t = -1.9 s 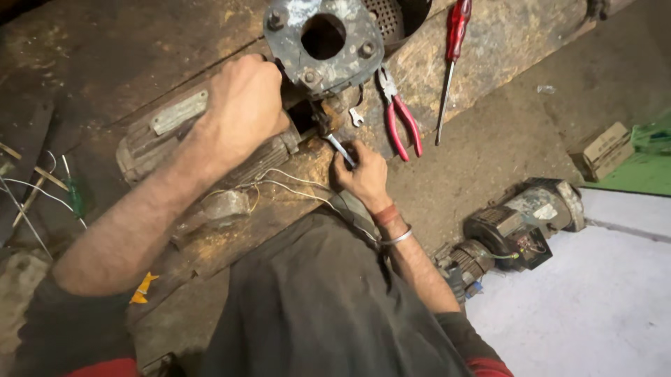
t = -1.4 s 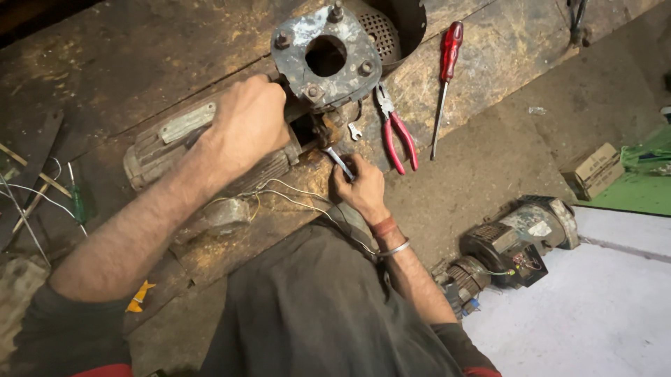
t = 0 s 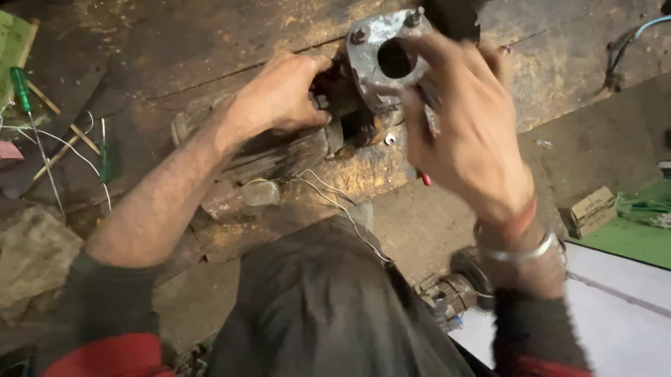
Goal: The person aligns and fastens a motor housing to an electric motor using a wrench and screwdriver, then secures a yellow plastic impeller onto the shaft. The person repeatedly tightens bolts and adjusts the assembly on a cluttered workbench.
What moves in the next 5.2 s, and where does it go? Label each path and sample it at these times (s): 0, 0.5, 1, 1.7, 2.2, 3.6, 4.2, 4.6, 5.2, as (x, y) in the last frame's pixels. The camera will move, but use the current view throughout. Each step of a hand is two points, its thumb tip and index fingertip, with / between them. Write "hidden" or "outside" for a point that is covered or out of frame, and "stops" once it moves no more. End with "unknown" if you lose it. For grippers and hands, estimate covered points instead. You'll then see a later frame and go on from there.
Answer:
silver open-ended wrench: (428, 102) (305, 59) (306, 57) (390, 142) (368, 183) (291, 13) (296, 34) (293, 35) (329, 108)
electric motor with pump housing: (299, 126) (276, 111) (279, 113) (285, 106) (296, 109) (271, 89) (273, 97) (277, 103) (283, 103)
left hand: (329, 121)/(331, 72) (294, 104)/(305, 68) (294, 108)/(301, 68) (311, 94)/(307, 82) (327, 88)/(333, 82) (302, 56)/(312, 52) (306, 54)/(317, 50) (299, 69)/(308, 63) (305, 74)/(312, 63)
right hand: (419, 94)/(423, 51) (311, 10)/outside (298, 7)/outside (395, 153)/(407, 130) (374, 188)/(378, 178) outside outside outside (339, 134)/(344, 125)

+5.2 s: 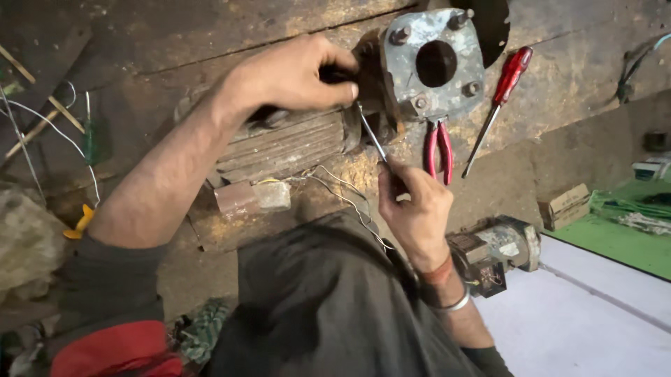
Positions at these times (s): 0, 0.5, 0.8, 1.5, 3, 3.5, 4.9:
silver open-ended wrench: (374, 139) (403, 201) (390, 198) (374, 191) (382, 191) stops
electric motor with pump housing: (320, 124) (323, 125) (326, 130) (327, 133) (335, 136) stops
left hand: (348, 97)/(354, 82) (347, 113)/(350, 100) (364, 115)/(358, 91) (365, 117)/(358, 95) (366, 122)/(367, 110) (370, 118)/(365, 98) (369, 130)/(369, 115)
right hand: (382, 168)/(389, 160) (403, 214)/(410, 210) (388, 210)/(395, 203) (365, 187)/(370, 184) (374, 184)/(380, 182) stops

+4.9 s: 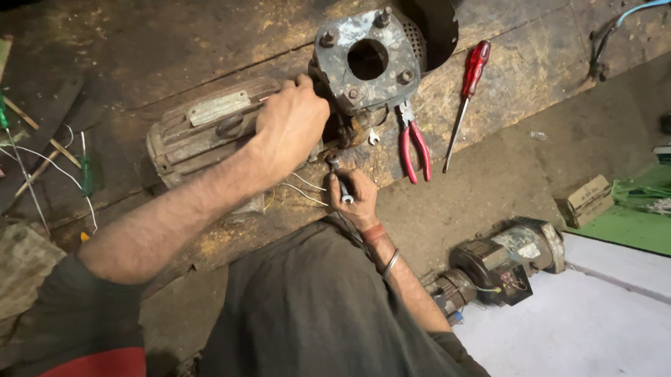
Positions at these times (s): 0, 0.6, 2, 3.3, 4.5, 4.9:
left hand: (304, 117)/(302, 103) (301, 115)/(304, 105) (299, 110)/(303, 99) (305, 110)/(299, 89) (306, 111)/(306, 104) (306, 118)/(304, 112)

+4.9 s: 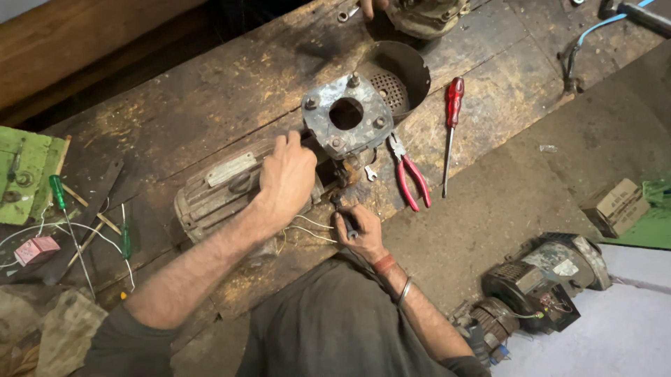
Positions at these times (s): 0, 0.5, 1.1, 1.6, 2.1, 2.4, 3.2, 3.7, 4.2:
silver open-ended wrench: (344, 217) (344, 215) (345, 213) (344, 213) (345, 212) (344, 213) (341, 204) (334, 203) (333, 197)
electric motor with pump housing: (279, 175) (278, 175) (278, 174) (278, 173) (278, 173) (281, 173) (278, 175) (279, 178) (284, 160)
left hand: (299, 167)/(298, 163) (302, 159)/(300, 149) (304, 162)/(294, 145) (306, 161)/(295, 144) (303, 162)/(296, 148) (303, 155)/(296, 141) (304, 160)/(302, 147) (308, 150)/(308, 137) (185, 184)/(181, 171)
right hand: (336, 215)/(341, 212) (335, 214)/(339, 210) (336, 212)/(340, 208) (335, 210)/(339, 208) (336, 210)/(341, 207) (336, 210)/(340, 207) (345, 214)/(344, 203) (343, 222)/(334, 195) (327, 198)/(328, 190)

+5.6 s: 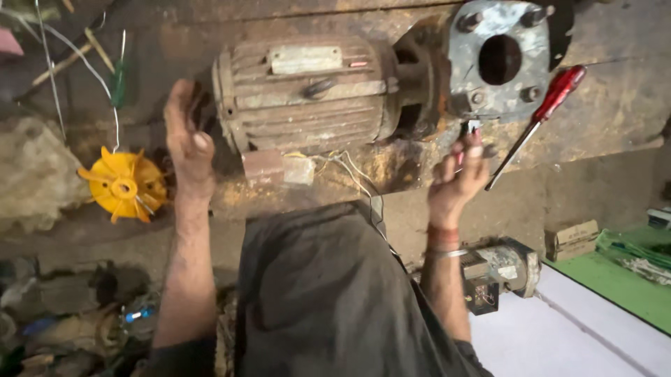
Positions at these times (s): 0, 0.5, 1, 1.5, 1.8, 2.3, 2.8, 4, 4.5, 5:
silver open-ended wrench: hidden hidden hidden hidden hidden hidden (494, 33) (451, 171) (424, 137) (413, 114)
electric motor with pump housing: (362, 92) (357, 81) (355, 113) (349, 134) (347, 76) (332, 23) (331, 17) (390, 90) (357, 90) (351, 86)
left hand: (204, 139)/(181, 84) (222, 114)/(220, 81) (219, 122)/(213, 88) (210, 134)/(229, 117) (209, 54)/(239, 46) (191, 9)/outside outside (276, 88)/(261, 32) (389, 168)/(409, 101) (376, 173)/(405, 97)
right hand: (475, 150)/(467, 139) (454, 104)/(450, 92) (440, 134)/(440, 139) (445, 154)/(450, 145) (477, 78)/(467, 124) outside/(471, 72) (475, 27)/(463, 67) (445, 177)/(454, 153) (417, 140)/(427, 119) (412, 124)/(416, 111)

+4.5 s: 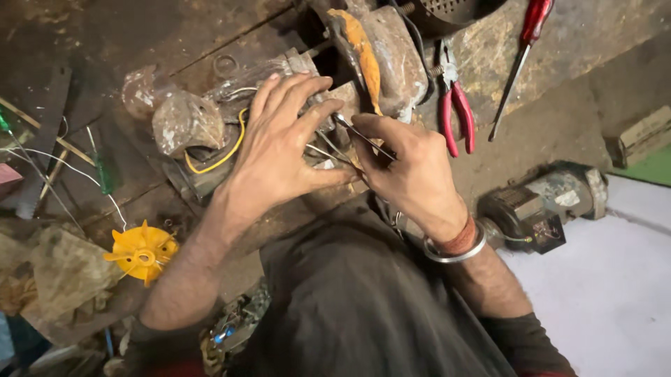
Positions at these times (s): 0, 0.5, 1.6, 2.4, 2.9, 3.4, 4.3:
silver open-ended wrench: (363, 137) (340, 120) (426, 156) (408, 92) (335, 63) (354, 146) (420, 143)
electric motor with pump housing: (283, 110) (277, 108) (280, 112) (286, 120) (277, 119) (276, 118) (291, 134)
left hand: (345, 176)/(337, 103) (335, 185)/(334, 98) (353, 140)/(331, 113) (340, 145)/(332, 109) (343, 147)/(326, 105) (337, 154)/(334, 114) (346, 149)/(339, 142)
right hand: (358, 142)/(358, 119) (342, 131)/(343, 115) (428, 163)/(435, 151) (381, 97)/(406, 56) (316, 86)/(324, 54) (364, 162)/(355, 138) (412, 152)/(419, 145)

